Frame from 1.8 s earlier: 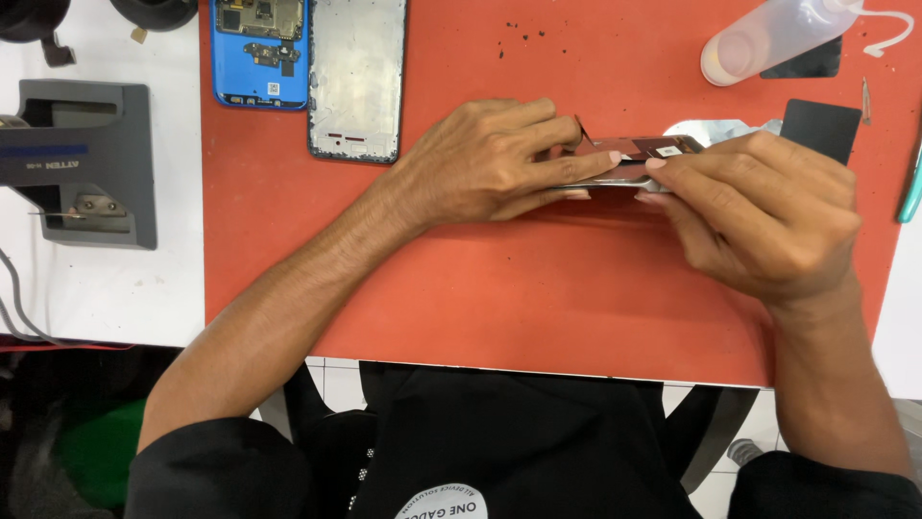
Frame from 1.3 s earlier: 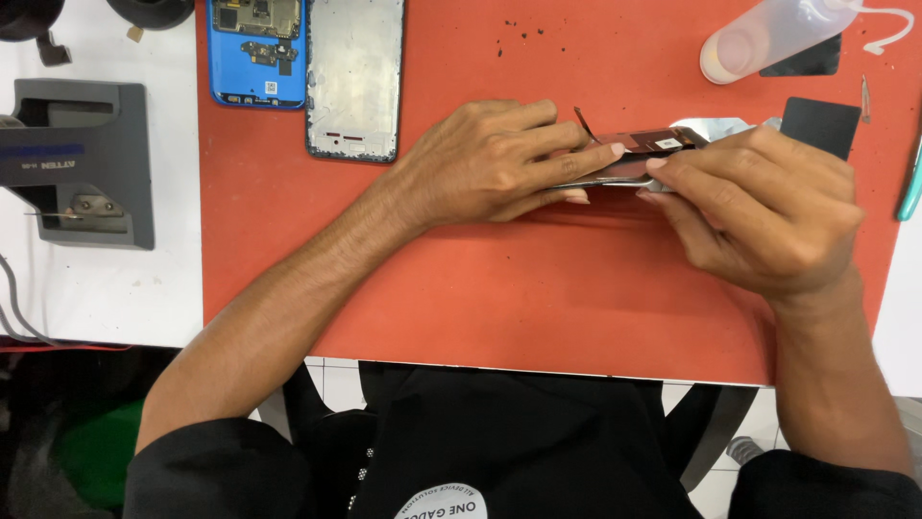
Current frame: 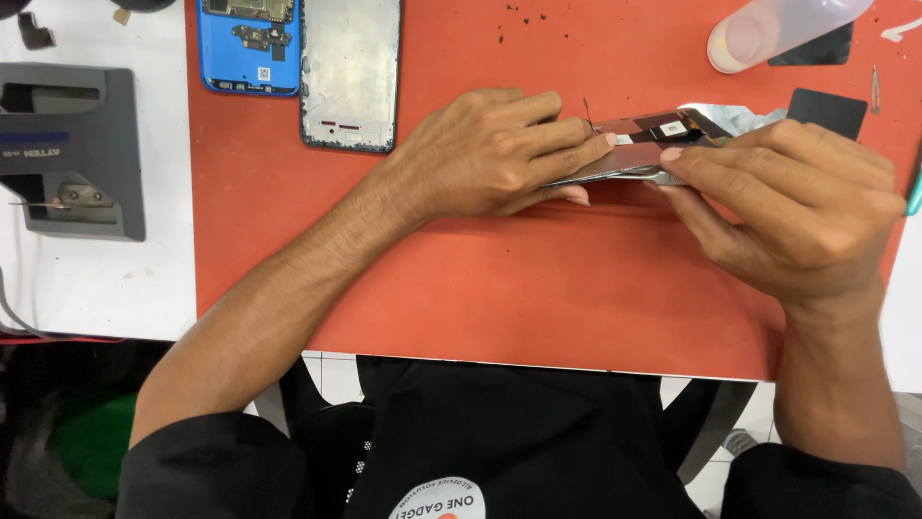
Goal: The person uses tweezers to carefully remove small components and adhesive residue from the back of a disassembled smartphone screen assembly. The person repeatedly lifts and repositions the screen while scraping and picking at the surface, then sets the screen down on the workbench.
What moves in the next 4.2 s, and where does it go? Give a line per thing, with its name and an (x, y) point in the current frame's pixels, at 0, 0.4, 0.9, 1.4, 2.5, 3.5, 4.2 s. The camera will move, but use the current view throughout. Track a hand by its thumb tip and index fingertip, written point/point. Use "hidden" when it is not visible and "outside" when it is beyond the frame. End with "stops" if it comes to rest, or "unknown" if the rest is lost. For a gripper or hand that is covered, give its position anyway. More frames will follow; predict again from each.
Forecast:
smartphone screen assembly: (622, 154) (625, 152) (626, 152) (629, 152) (627, 155) (621, 158) (604, 167)
metal tweezers: (663, 177) (665, 183) (663, 191) (635, 207) (645, 188) (633, 200) (637, 281)
left hand: (597, 191)/(603, 141) (597, 182)/(599, 140) (595, 193)/(601, 140) (596, 190)/(599, 140) (600, 188)/(595, 139) (587, 163)/(592, 144) (563, 211)/(594, 147)
right hand: (661, 149)/(677, 153) (670, 146)/(677, 164) (673, 162)/(683, 184) (644, 178)/(656, 202) (657, 153)/(663, 184) (645, 165)/(643, 184) (589, 209)/(596, 222)

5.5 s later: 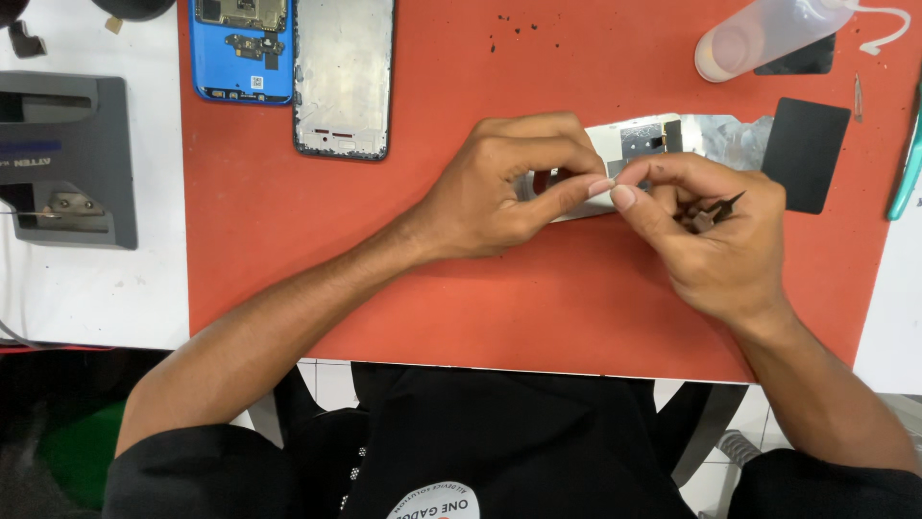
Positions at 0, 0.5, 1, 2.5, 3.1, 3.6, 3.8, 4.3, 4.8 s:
smartphone screen assembly: (602, 166) (585, 170) (583, 160) (611, 155) (596, 173) (636, 175) (648, 158) (614, 151) (591, 139)
metal tweezers: (709, 215) (655, 217) (646, 233) (657, 212) (695, 214) (715, 237) (709, 233) (660, 234) (650, 219)
small pink film tab: (608, 187) hidden hidden (521, 18) stops
left hand: (606, 181)/(598, 193) (530, 23)/(521, 30) (527, 49)/(533, 42) (590, 157)/(582, 166) (585, 141)/(567, 165) (604, 186)/(606, 186) (603, 206)/(617, 218) (601, 220)/(596, 212) (551, 207)/(557, 203)
right hand: (619, 186)/(622, 189) (604, 198)/(609, 182) (643, 184)/(607, 188) (666, 152)/(634, 156) (658, 168)/(662, 143) (699, 186)/(698, 171) (709, 166)/(697, 172) (683, 163)/(628, 179) (623, 228)/(613, 216)

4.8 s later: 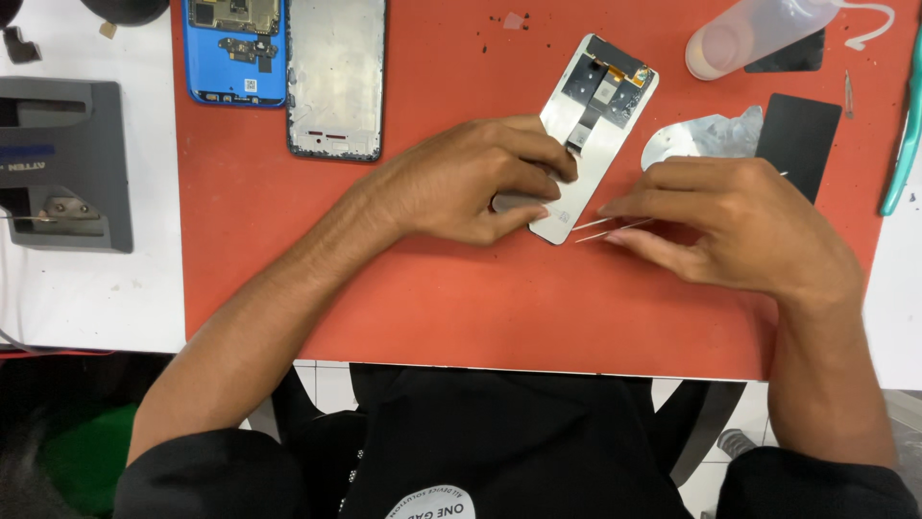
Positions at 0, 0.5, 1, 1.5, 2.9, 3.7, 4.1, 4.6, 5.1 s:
smartphone screen assembly: (581, 140) (574, 124) (567, 122) (567, 123) (553, 118) stops
metal tweezers: (643, 219) (625, 254) (601, 244) (595, 248) (632, 239) (653, 232) (648, 224) (647, 208) (640, 221)
left hand: (544, 208)/(550, 204) (546, 227)/(528, 182) (561, 221)/(535, 179) (561, 218)/(535, 179) (566, 213)/(534, 167) (567, 210)/(528, 163) (563, 209)/(530, 160) stops
right hand: (616, 228)/(606, 216) (598, 248)/(606, 243) (596, 242)/(611, 247) (591, 250)/(581, 230) (611, 230)/(602, 231) (618, 218)/(628, 224) (615, 209)/(634, 212) (614, 203)/(639, 188) (640, 196)/(658, 217)

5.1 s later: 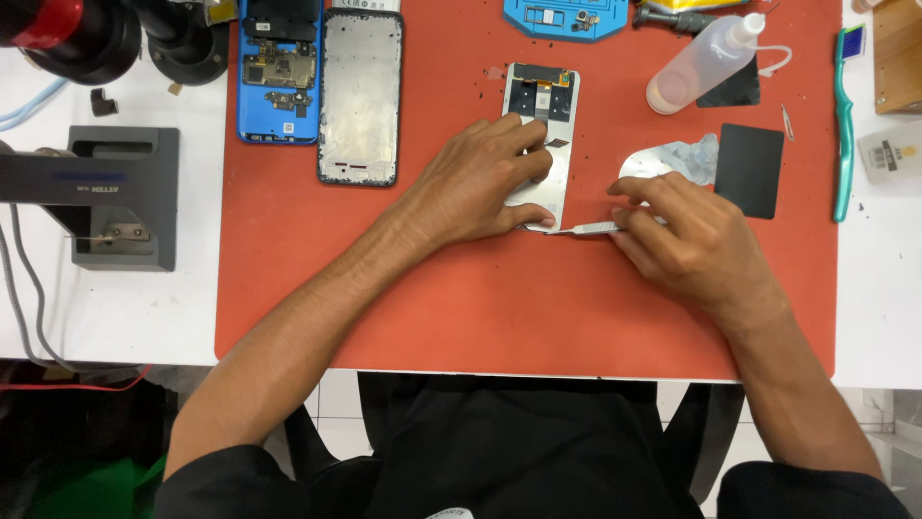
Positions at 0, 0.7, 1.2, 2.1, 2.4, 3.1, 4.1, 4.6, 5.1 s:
metal tweezers: (619, 226) (622, 226) (635, 213) (627, 179) (638, 182) (636, 193) (593, 222) (607, 205) (579, 117)
left hand: (551, 227)/(526, 181) (552, 225)/(523, 182) (544, 189)/(537, 204) (484, 102)/(479, 110) (492, 104)/(483, 125) (501, 141)/(497, 131) (484, 203)/(475, 200) (469, 107)/(478, 71) (507, 250)/(451, 209)
right hand: (617, 205)/(635, 222) (658, 203)/(651, 235) (605, 203)/(606, 193) (634, 184)/(629, 180) (634, 182)/(637, 175) (619, 192)/(629, 183) (591, 189)/(576, 182) (615, 163)/(583, 166) (574, 115)/(575, 65)

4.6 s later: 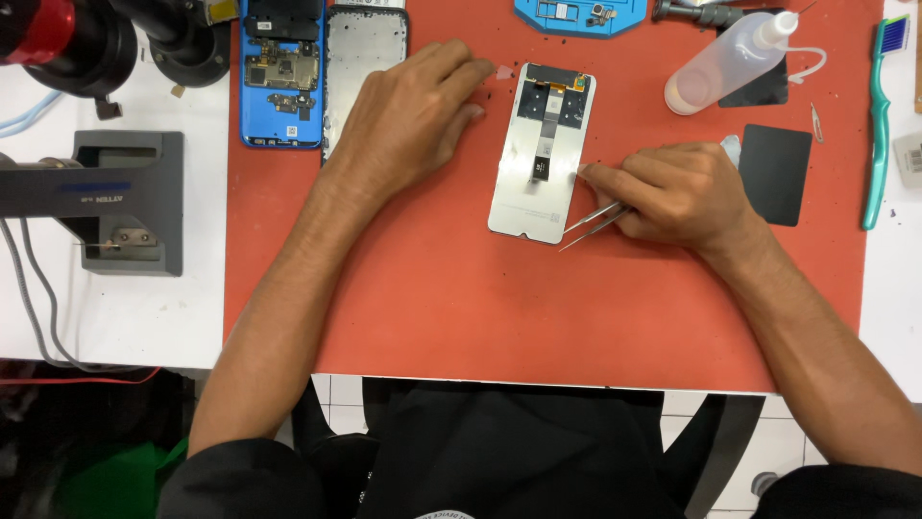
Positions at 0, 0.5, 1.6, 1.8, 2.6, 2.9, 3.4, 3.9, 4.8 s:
smartphone screen assembly: (542, 153) (537, 156) (570, 152) (577, 151) (574, 124) (565, 115) (567, 115) (558, 115) (549, 114)
metal tweezers: (617, 212) (589, 118) (685, 70) (688, 85) (696, 107) (691, 108) (701, 110) stops
left hand: (473, 109)/(483, 72) (513, 255)/(456, 213) (536, 262)/(544, 210) (539, 199)/(556, 197) (511, 138)/(530, 149) (489, 117)/(518, 130) (544, 134)/(528, 130) (537, 125)/(527, 125) (537, 131)/(548, 141)
right hand: (625, 167)/(592, 170) (584, 116)/(586, 62) (636, 69)/(660, 90) (649, 77)/(670, 92) (670, 83)/(684, 102) (667, 88)/(679, 96) (664, 92)/(696, 108) (657, 93)/(686, 107) (635, 115)/(677, 125)

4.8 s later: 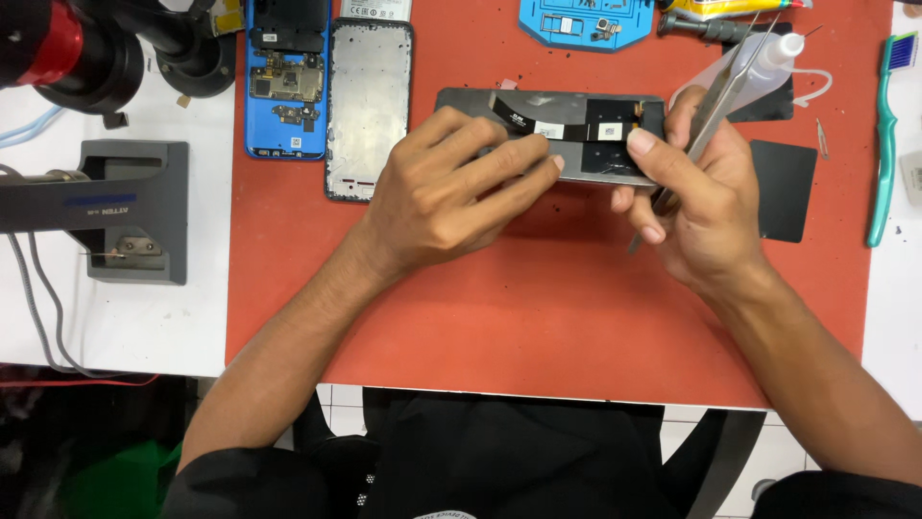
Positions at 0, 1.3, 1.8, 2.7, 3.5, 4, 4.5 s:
smartphone screen assembly: (550, 137) (542, 107) (601, 31) (464, 8) outside outside (453, 24)
metal tweezers: (702, 137) (742, 130) (700, 128) (552, 49) outside outside (506, 15)
left hand: (538, 158)/(548, 167) (530, 152)/(532, 158) (547, 180)/(468, 183) (467, 91)/(450, 43) (428, 41)/outside (442, 49)/(428, 46) (450, 67)/(432, 75)
right hand: (637, 138)/(679, 149) (675, 146)/(662, 151) (623, 160)/(650, 136) (498, 45)/(502, 41) (492, 1)/outside (494, 39)/(509, 12) (488, 82)/(509, 47)

